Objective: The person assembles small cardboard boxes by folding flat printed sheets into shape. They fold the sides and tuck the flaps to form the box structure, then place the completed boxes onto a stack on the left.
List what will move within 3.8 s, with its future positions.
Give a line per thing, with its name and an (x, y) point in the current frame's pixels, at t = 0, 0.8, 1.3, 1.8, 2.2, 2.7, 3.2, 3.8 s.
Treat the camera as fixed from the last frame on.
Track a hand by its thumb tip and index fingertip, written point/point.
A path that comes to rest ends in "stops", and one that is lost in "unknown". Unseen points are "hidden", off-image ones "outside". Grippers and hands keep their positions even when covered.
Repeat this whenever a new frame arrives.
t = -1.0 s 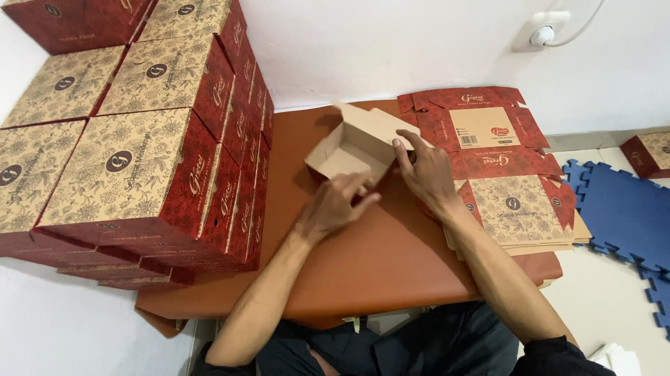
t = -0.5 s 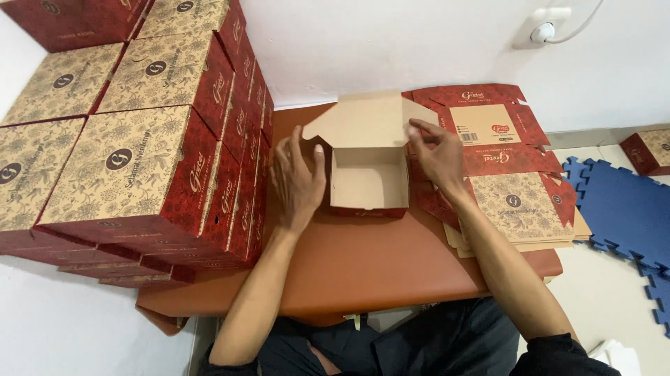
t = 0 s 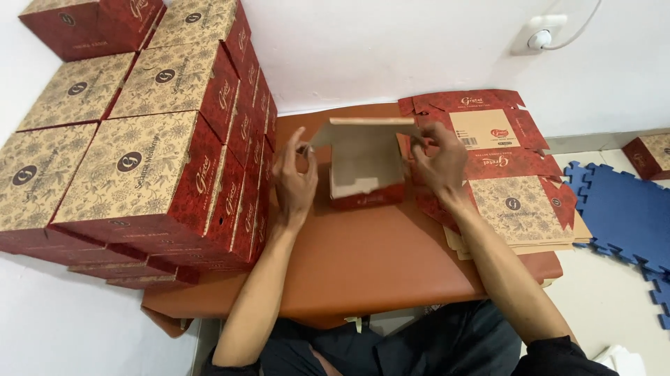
small red and tan printed cardboard box: (367, 164) (371, 167) (372, 166) (369, 164) (366, 163) (366, 162) (366, 153) (243, 151)
left hand: (309, 152)/(303, 131) (333, 173)/(337, 144) (333, 173)/(338, 145) (334, 178)/(336, 147) (358, 184)/(358, 152) (363, 195)/(367, 168) (362, 192)/(346, 149) (300, 225)/(192, 152)
right hand: (413, 141)/(418, 133) (403, 159)/(397, 135) (409, 151)/(403, 135) (397, 179)/(384, 147) (385, 179)/(371, 157) (382, 191)/(369, 165) (390, 171)/(377, 152) (416, 140)/(412, 120)

